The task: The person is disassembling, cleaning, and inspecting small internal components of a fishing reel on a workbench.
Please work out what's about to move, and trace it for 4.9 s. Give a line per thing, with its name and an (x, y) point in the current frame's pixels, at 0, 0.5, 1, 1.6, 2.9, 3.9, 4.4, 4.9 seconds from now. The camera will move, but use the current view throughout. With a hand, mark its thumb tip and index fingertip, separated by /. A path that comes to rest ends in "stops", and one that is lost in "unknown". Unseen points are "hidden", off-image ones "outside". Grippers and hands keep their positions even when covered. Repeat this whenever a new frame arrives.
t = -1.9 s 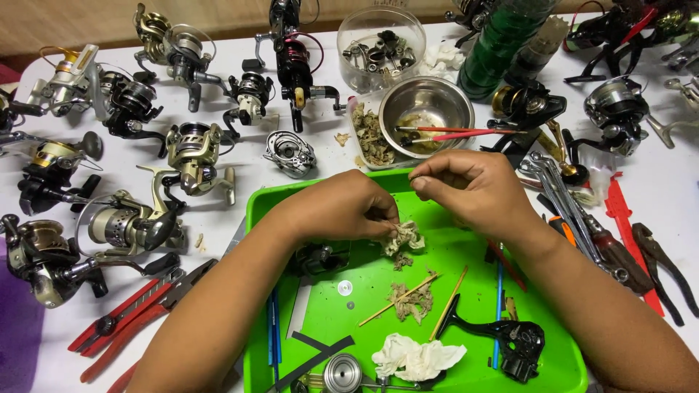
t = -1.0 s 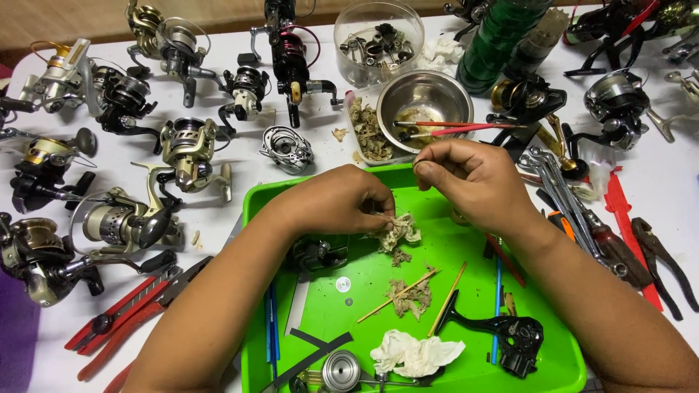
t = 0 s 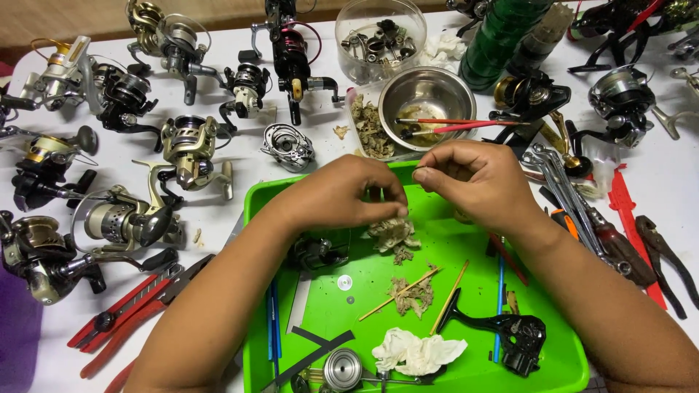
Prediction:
left hand: (402, 212)/(405, 204) (400, 161)/(408, 157) (400, 159)/(408, 156) (398, 156)/(407, 155) (399, 159)/(408, 159) (397, 159)/(406, 159) (398, 160)/(407, 160) (408, 167)/(416, 158)
right hand: (420, 176)/(419, 171) (417, 176)/(416, 171) (419, 170)/(418, 166) (423, 165)/(421, 164) stops

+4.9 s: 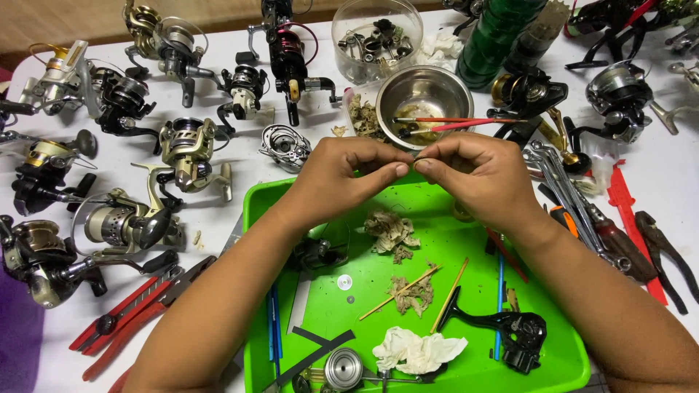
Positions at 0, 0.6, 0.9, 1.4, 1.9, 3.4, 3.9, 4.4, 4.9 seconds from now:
left hand: (405, 165)/(413, 156) (409, 175)/(414, 158) (407, 166)/(411, 156) (404, 168)/(407, 160) (403, 176)/(407, 168) (402, 176)/(403, 171) (407, 166)/(410, 164) (400, 167)/(405, 167) (402, 169)/(407, 171)
right hand: (421, 162)/(421, 158) (421, 176)/(421, 171) (419, 171)/(417, 165) (416, 175)/(413, 171) (415, 180)/(414, 177) (412, 182)/(410, 165) (413, 170)/(414, 153) (418, 169)/(416, 160) (415, 174)/(411, 162)

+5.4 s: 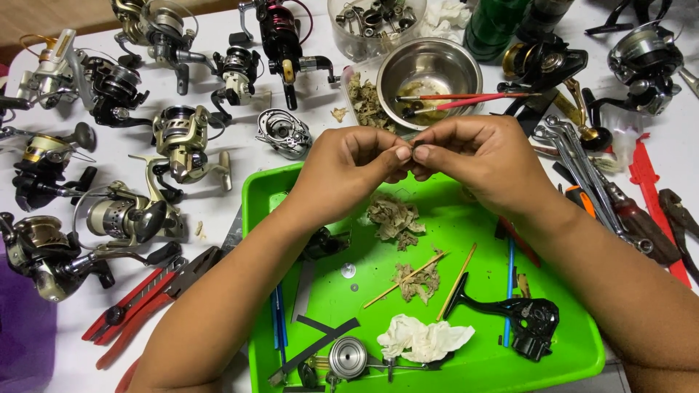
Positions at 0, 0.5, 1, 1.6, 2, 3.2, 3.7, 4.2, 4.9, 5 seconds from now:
right hand: (415, 157)/(413, 143) (417, 156)/(414, 146) (419, 156)/(416, 147) (417, 156)/(415, 144) (416, 153)/(415, 143) (417, 157)/(414, 142) (418, 144)/(413, 137) (416, 153)/(417, 143) (423, 143)/(420, 131) (427, 139)/(424, 128)

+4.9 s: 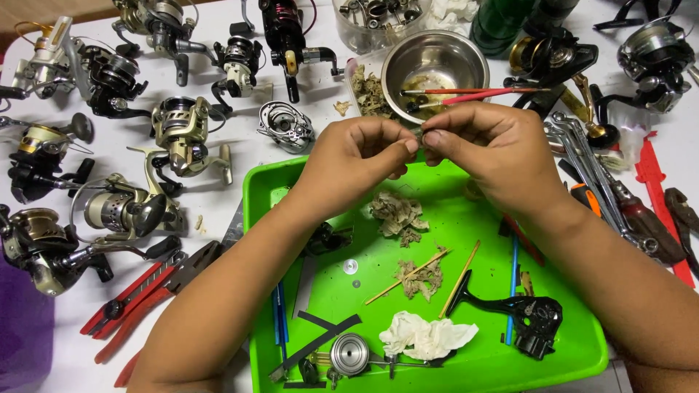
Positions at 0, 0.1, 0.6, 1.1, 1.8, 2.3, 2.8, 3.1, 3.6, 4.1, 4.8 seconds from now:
right hand: (430, 138)/(427, 126) (434, 133)/(431, 123) (424, 144)/(424, 138) (426, 144)/(428, 143) (424, 150)/(422, 145) (422, 154)/(419, 146) (422, 152)/(419, 146) (423, 149)/(418, 145) (421, 151)/(414, 137) (424, 148)/(419, 134) (425, 150)/(423, 140)

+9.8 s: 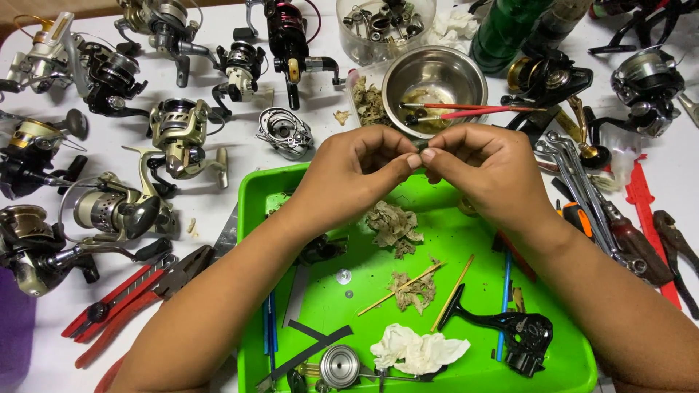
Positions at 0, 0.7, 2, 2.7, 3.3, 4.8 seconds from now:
left hand: (410, 160)/(416, 154) (401, 140)/(404, 126) (402, 156)/(407, 155) stops
right hand: (425, 153)/(423, 152) (418, 152)/(413, 144) (421, 157)/(414, 164) (422, 160)/(416, 168) (424, 154)/(415, 151) (423, 151)/(417, 156)

